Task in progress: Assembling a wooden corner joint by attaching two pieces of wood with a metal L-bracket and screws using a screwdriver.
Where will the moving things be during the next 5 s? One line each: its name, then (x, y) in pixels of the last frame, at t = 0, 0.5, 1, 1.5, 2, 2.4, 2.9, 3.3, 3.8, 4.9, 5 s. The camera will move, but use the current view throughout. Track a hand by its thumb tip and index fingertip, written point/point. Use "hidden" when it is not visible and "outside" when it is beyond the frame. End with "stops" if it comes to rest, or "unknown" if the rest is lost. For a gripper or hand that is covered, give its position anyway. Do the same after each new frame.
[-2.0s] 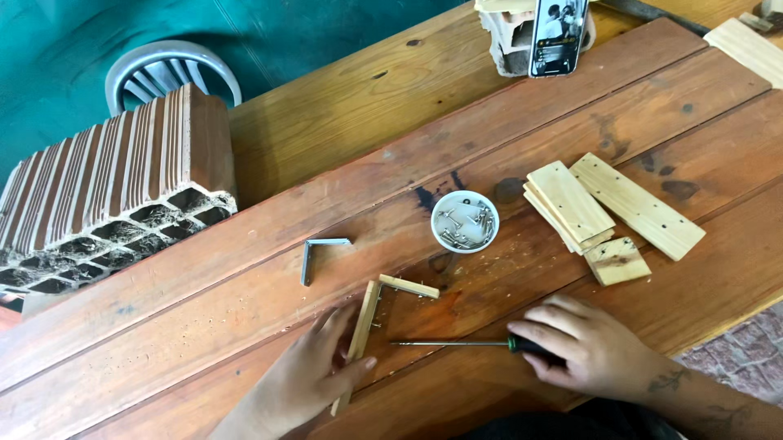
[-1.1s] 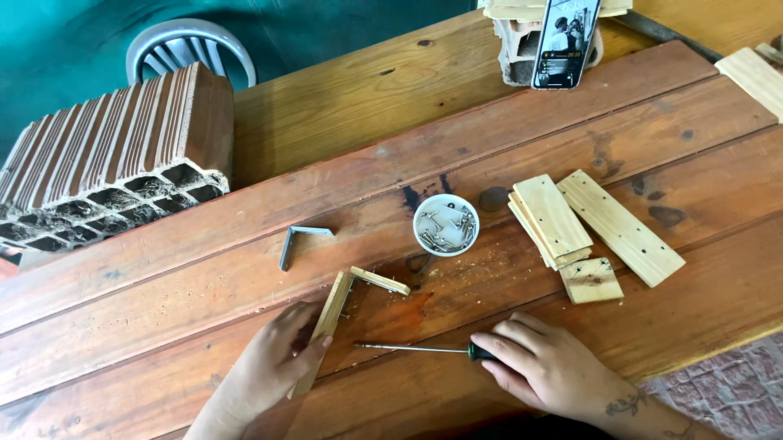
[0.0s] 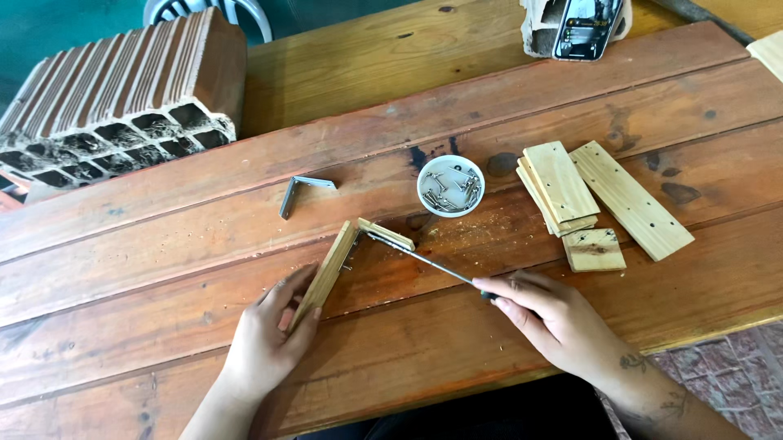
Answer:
L-shaped wooden corner joint with metal bracket: (336, 254) (344, 250) (346, 249) (340, 251) (341, 253) (337, 251) (337, 245) (331, 243) stops
screwdriver with black and green handle: (455, 275) (452, 289) (446, 288) (438, 301) (438, 299) (438, 297) (433, 300) (427, 297) stops
left hand: (313, 313)/(314, 268) (318, 307)/(325, 263) (321, 302)/(334, 269) (312, 297)/(327, 264) (312, 298)/(330, 267) (311, 298)/(329, 266) (329, 278)/(326, 273) (335, 284)/(320, 261) (330, 273)/(323, 261) (328, 272)/(322, 252) (328, 271)/(321, 255)
right hand: (500, 304)/(475, 281) (491, 320)/(465, 288) (487, 322)/(460, 292) (484, 326)/(456, 302) (487, 318)/(455, 299) (487, 314)/(455, 299) (468, 334)/(438, 300) (485, 321)/(432, 302) (475, 322)/(429, 300) (460, 319)/(427, 302) (466, 321)/(426, 302)

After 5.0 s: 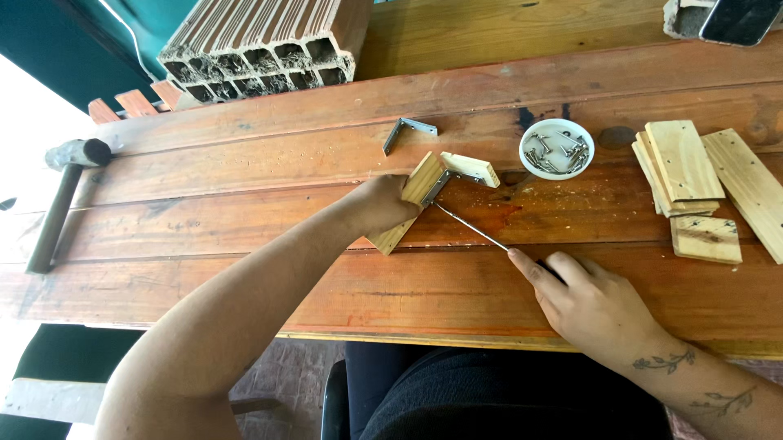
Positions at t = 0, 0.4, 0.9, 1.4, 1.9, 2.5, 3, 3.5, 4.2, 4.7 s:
screwdriver with black and green handle: (510, 251) (512, 249) (511, 245) (513, 243) (513, 229) (509, 230) (508, 228) (510, 227) (508, 234) (505, 238)
left hand: (419, 208)/(412, 196) (417, 209)/(410, 206) (415, 207)/(408, 206) (413, 209)/(409, 206) (415, 206)/(414, 194) (411, 200)/(408, 197) (421, 191)/(411, 190) stops
right hand: (545, 282)/(511, 251) (546, 279)/(513, 250) (532, 273)/(511, 246) (546, 279)/(528, 240) (586, 240)/(519, 231) (574, 255)/(513, 234) (571, 253)/(511, 230) (573, 252)/(513, 230) (552, 264)/(509, 238) (531, 258)/(508, 239)

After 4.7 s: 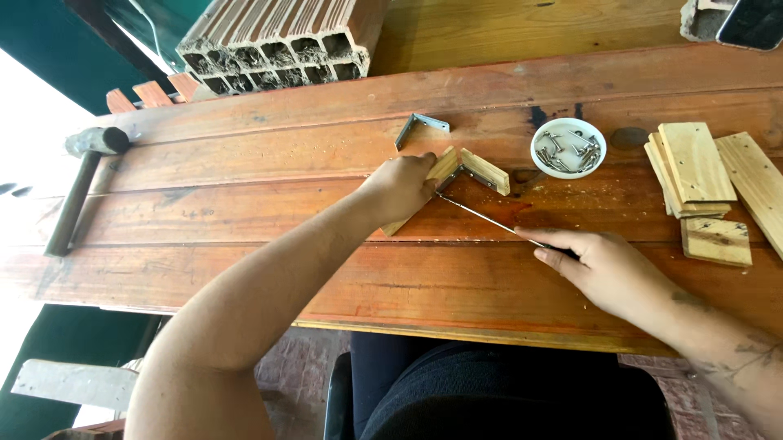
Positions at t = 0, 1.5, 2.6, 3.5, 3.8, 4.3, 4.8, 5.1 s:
L-shaped wooden corner joint with metal bracket: (443, 171) (436, 166) (436, 168) (436, 165) (437, 165) (437, 164) (433, 171) (434, 184)
screwdriver with black and green handle: (514, 232) (511, 224) (518, 210) (517, 212) (515, 218) (510, 222) (514, 222) (524, 230)
left hand: (435, 180)/(426, 177) (425, 177)/(414, 184) (431, 178)/(418, 187) (428, 174)/(415, 181) (428, 174)/(414, 182) (425, 172)/(413, 183) (428, 179)/(415, 182) (433, 191)/(420, 200)
right hand: (539, 252)/(517, 234) (539, 248)/(516, 224) (598, 220)/(522, 211) (560, 229)/(520, 212) (545, 241)/(519, 219) (531, 239)/(513, 221) (564, 252)/(521, 224) (608, 255)/(530, 234)

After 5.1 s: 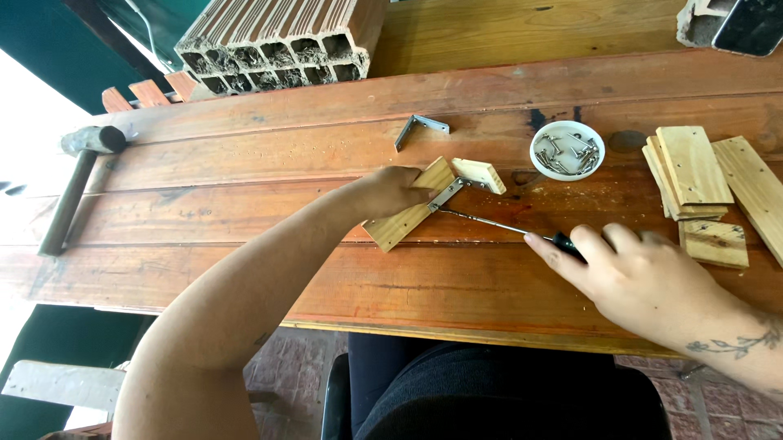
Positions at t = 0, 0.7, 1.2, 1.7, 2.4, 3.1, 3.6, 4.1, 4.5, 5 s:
screwdriver with black and green handle: (526, 232) (525, 226) (524, 228) (523, 231) (524, 235) (519, 245) (514, 245) (522, 250) (521, 242) (515, 240)
left hand: (435, 193)/(422, 202) (440, 190)/(424, 200) (438, 191)/(427, 191) (440, 192)/(437, 173) (442, 191)/(431, 186) (443, 190)/(426, 197) (440, 191)/(426, 194) (437, 189)/(424, 189) (438, 189)/(423, 195) (434, 193)/(419, 198)
right hand: (611, 257)/(533, 236) (608, 233)/(517, 223) (615, 238)/(521, 227) (609, 249)/(519, 229) (581, 262)/(521, 233) (550, 278)/(521, 246) (539, 276)/(516, 246) (563, 295)/(530, 246) (586, 269)/(522, 248) (580, 271)/(517, 242)

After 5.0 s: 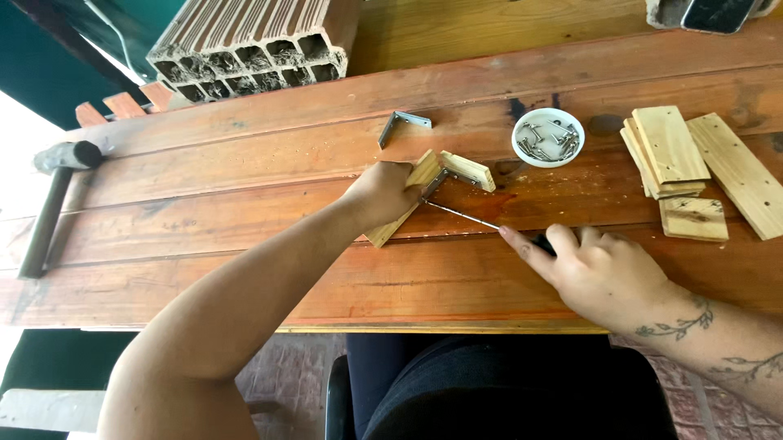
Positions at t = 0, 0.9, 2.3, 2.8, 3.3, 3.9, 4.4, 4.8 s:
L-shaped wooden corner joint with metal bracket: (425, 176) (419, 170) (398, 174) (408, 181) (409, 181) (415, 185) (423, 192) (414, 165)
screwdriver with black and green handle: (504, 230) (501, 231) (534, 218) (533, 218) (512, 237) (507, 235) (520, 226) (542, 214)
left hand: (422, 189)/(407, 194) (416, 181)/(406, 187) (386, 157)/(419, 195) (381, 158)/(422, 214) (399, 162)/(425, 206) (422, 191)/(421, 210) (426, 209)/(420, 219) (407, 158)/(420, 175)
right hand: (569, 256)/(505, 231) (520, 255)/(499, 225) (565, 242)/(552, 216) (565, 242)/(555, 215) (560, 261)/(537, 246) (551, 262)/(531, 242) (569, 234)/(538, 229) (579, 248)/(557, 217)

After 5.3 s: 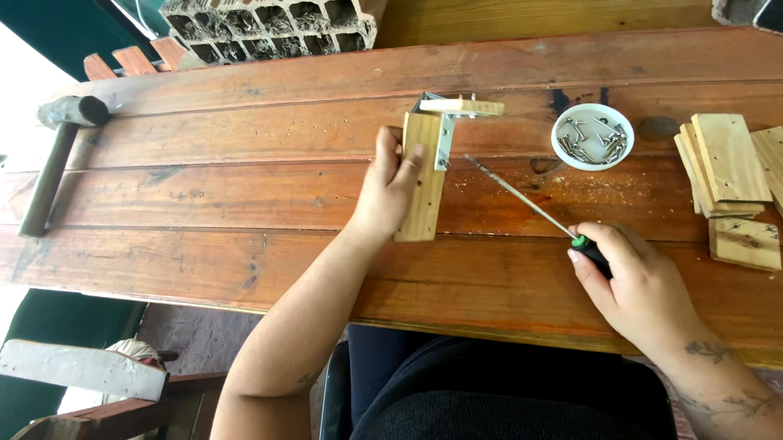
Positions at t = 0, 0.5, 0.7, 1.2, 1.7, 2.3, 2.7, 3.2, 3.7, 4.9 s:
screwdriver with black and green handle: (552, 220) (540, 222) (538, 222) (543, 221) (545, 223) (548, 222) (542, 225) (541, 225) (536, 219) (533, 226)
left hand: (420, 147)/(411, 152) (414, 142)/(438, 147) (414, 143)/(451, 137) (422, 155)/(454, 145) (423, 162)/(452, 143) (410, 155)/(449, 150) (413, 159)/(457, 153) (420, 164)/(456, 157) (414, 209)/(455, 161) (429, 180)/(441, 152)
right hand: (578, 256)/(580, 230) (569, 263)/(548, 224) (569, 260)/(547, 223) (577, 249)/(557, 225) (589, 246)/(564, 228) (591, 246)/(567, 231) (584, 251)/(562, 234) (584, 249)/(559, 234) (593, 239)/(539, 223) (568, 265)/(549, 226)

